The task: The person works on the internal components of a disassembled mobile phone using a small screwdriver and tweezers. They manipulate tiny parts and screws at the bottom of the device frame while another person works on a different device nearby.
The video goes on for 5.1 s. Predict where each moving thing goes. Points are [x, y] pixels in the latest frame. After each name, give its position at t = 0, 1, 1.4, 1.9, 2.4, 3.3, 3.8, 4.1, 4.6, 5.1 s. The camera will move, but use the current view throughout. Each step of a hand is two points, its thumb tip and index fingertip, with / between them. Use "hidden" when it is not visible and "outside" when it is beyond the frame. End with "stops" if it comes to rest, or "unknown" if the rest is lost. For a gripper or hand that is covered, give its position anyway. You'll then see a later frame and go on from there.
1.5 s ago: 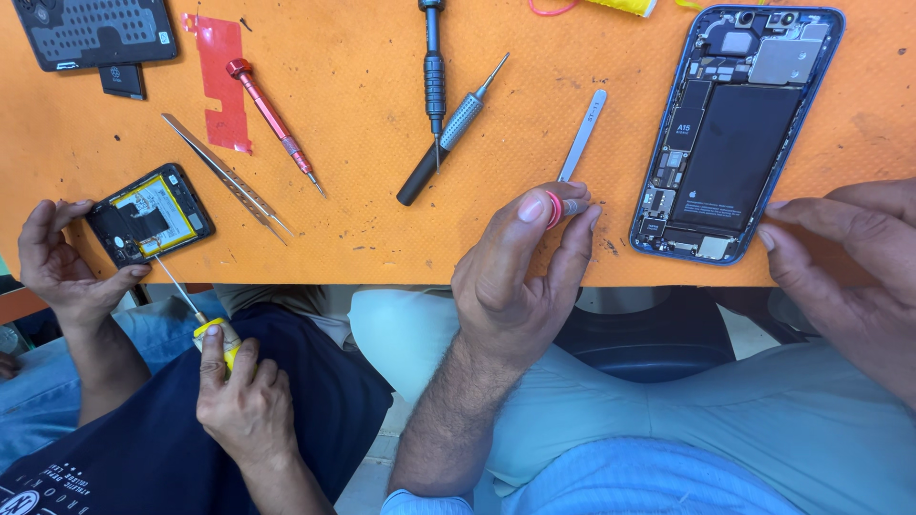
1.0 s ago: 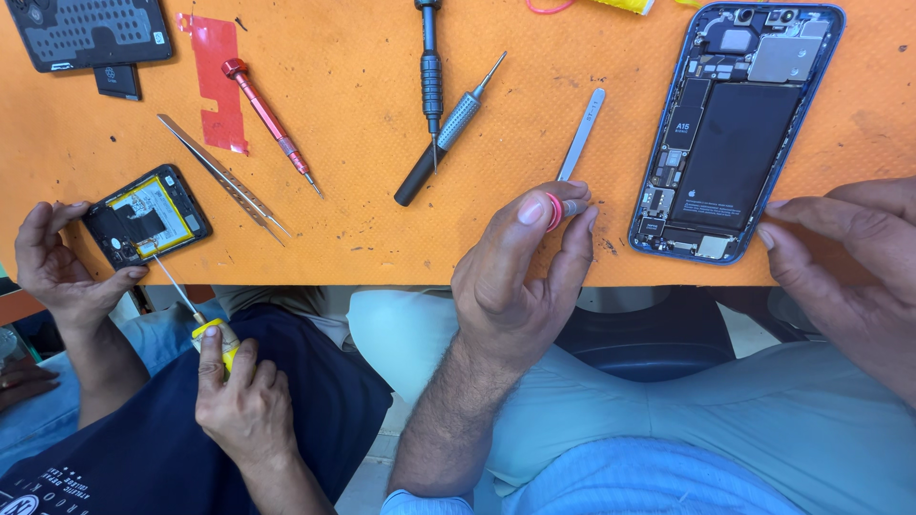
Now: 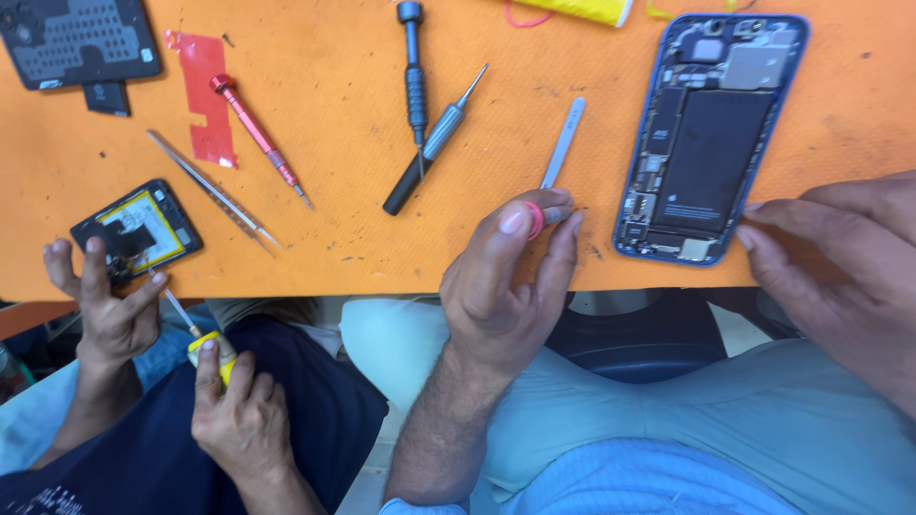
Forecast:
silver screwdriver with red cap: [550, 216] [533, 233] [543, 230] [546, 219] [526, 322] [488, 306] [528, 263] [618, 276] stops
small metal bracket: hidden hidden hidden hidden hidden hidden [816, 170] [755, 249] [747, 239] [748, 241]
left hand: [578, 221]/[524, 210] [559, 234]/[507, 235] [566, 233]/[504, 216] [570, 224]/[517, 189] [568, 306]/[471, 313] [538, 288]/[429, 286] [565, 257]/[472, 239] [633, 279]/[591, 262] [635, 273]/[601, 269] [633, 278]/[598, 277]
right hand: [752, 235]/[767, 208] [752, 244]/[772, 228] [822, 229]/[834, 209] [778, 264]/[786, 245] [748, 283]/[755, 250] [211, 341]/[221, 301] [214, 337]/[221, 294] [216, 335]/[226, 300] [216, 333]/[221, 294] [224, 338]/[222, 299]

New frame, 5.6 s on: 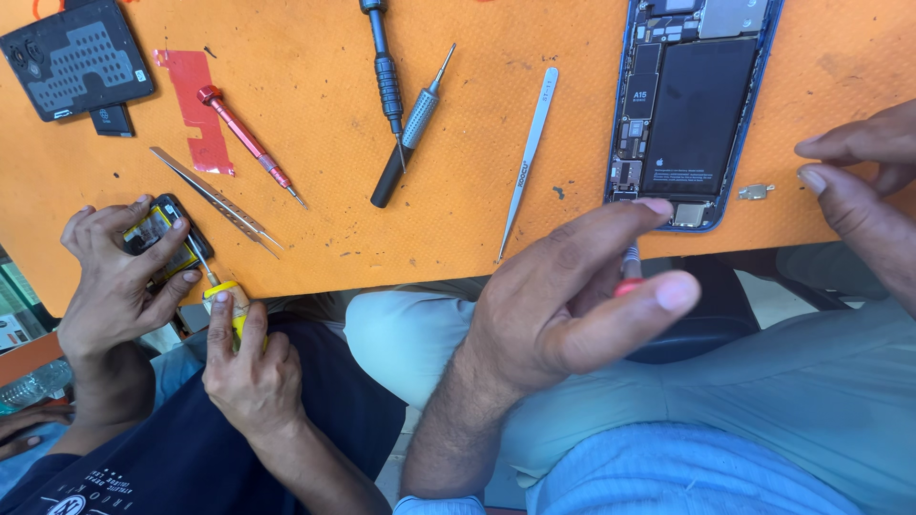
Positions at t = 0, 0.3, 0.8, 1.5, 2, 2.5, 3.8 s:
silver screwdriver with red cap: [631, 266] [623, 251] [613, 251] [605, 243] [576, 225] [527, 207] [614, 224]
left hand: [630, 278]/[658, 280] [643, 244]/[694, 256] [632, 252]/[673, 243] [622, 251]/[656, 238] [618, 226]/[562, 202] [580, 217]/[451, 179] [639, 226]/[590, 215]
right hand: [625, 212]/[634, 173] [827, 167]/[827, 146] [825, 162]/[829, 142] [789, 175]/[792, 145] [754, 192]/[763, 155] [629, 221]/[643, 197] [724, 194]/[724, 171]

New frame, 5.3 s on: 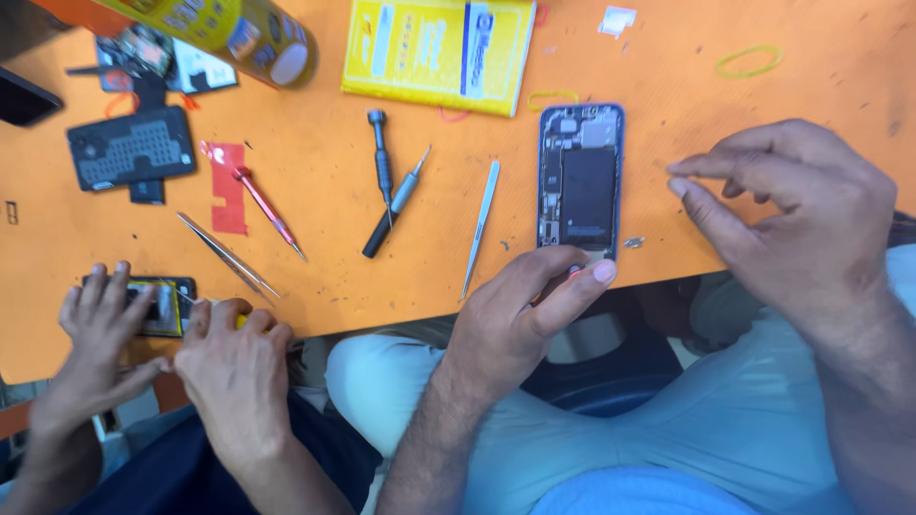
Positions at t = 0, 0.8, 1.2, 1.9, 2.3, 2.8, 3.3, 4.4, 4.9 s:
silver screwdriver with red cap: [575, 270] [572, 246] hidden hidden hidden [510, 213] [492, 188] [316, 290] [379, 174]
left hand: [590, 295]/[607, 271] [589, 260]/[619, 236] [603, 262]/[580, 245] [599, 244]/[589, 228] [585, 231]/[587, 213] [554, 222]/[477, 187] [553, 196]/[441, 152] [412, 282]/[218, 302] [443, 191]/[371, 139]
right hand: [694, 190]/[692, 168] [746, 141]/[748, 127] [771, 146]/[774, 134] [740, 165]/[738, 148] [743, 162]/[736, 153] [691, 179]/[693, 164] [589, 206]/[598, 189] [654, 179]/[663, 164] [556, 159]/[551, 151]

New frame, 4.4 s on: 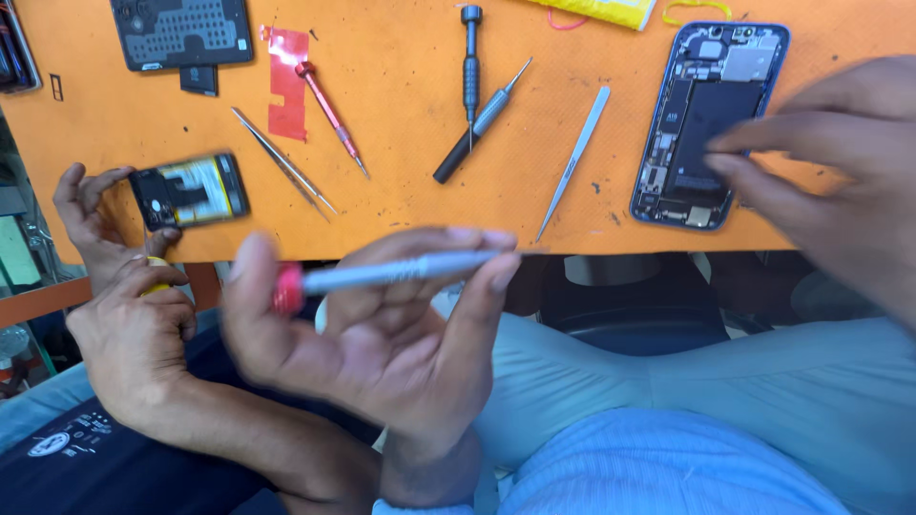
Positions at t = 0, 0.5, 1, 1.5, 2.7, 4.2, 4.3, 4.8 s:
silver screwdriver with red cap: [404, 269] [492, 137] [511, 95] [494, 134] stops
small metal bracket: [729, 203] [729, 203] [729, 203] [729, 203] [677, 225] [675, 237] [668, 236] [651, 208]
left hand: [479, 259]/[255, 257] [512, 153]/[458, 78] [484, 153]/[486, 72] [508, 186]/[482, 108] [662, 220]/[657, 197] [648, 235]/[657, 219] [647, 228]/[655, 211] [621, 211]/[633, 190]
right hand: [734, 171]/[747, 156] [638, 133]/[632, 122] [699, 151]/[694, 129] [768, 218]/[767, 173] [690, 215]/[696, 193] [697, 243]/[692, 210] [689, 234]/[691, 203] [701, 197]/[703, 169]

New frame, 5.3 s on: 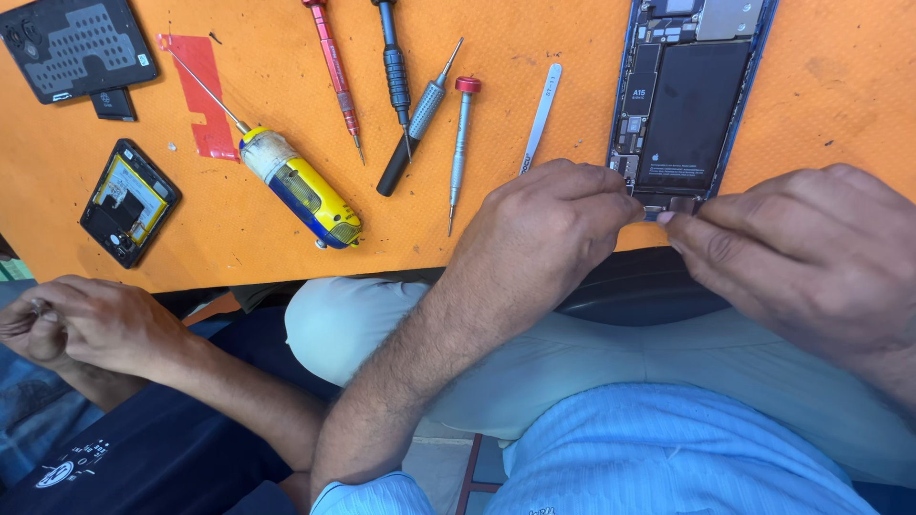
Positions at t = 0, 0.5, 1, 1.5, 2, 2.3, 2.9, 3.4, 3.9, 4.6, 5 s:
left hand: [612, 238]/[628, 212] [623, 238]/[627, 208] [609, 251]/[629, 207] [597, 257]/[636, 205] [609, 243]/[639, 208] [605, 239]/[618, 203] [603, 252]/[621, 216] [601, 252]/[622, 216] [599, 268]/[622, 216] [589, 254]/[599, 210] [593, 259]/[608, 213]
right hand: [688, 249]/[675, 222] [682, 255]/[669, 224] [678, 265]/[658, 213] [673, 292]/[663, 231] [674, 300]/[657, 233] [671, 295]/[654, 229] [677, 294]/[655, 227] [668, 288]/[650, 224] [672, 295]/[646, 226] [692, 277]/[655, 220] [681, 280]/[649, 213]

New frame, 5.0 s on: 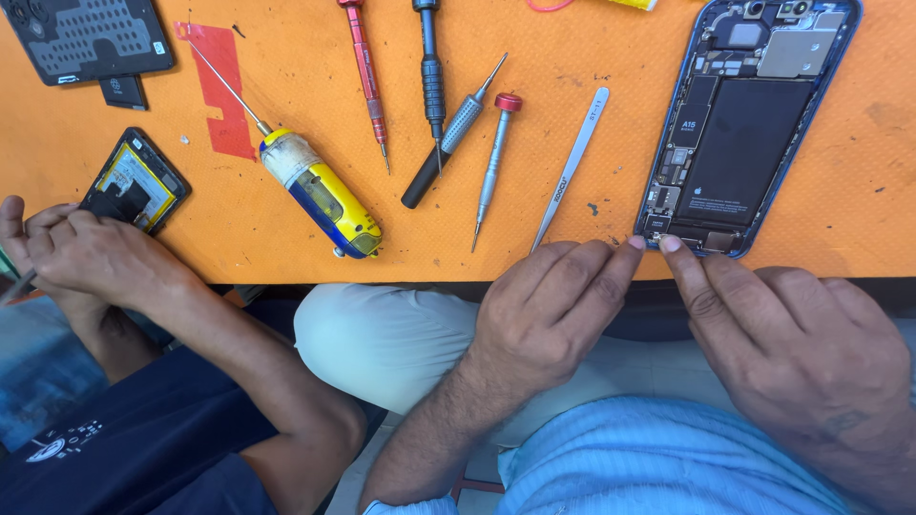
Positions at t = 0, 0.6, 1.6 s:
right hand: [704, 312]/[675, 241] [731, 295]/[684, 243] [724, 299]/[681, 239]

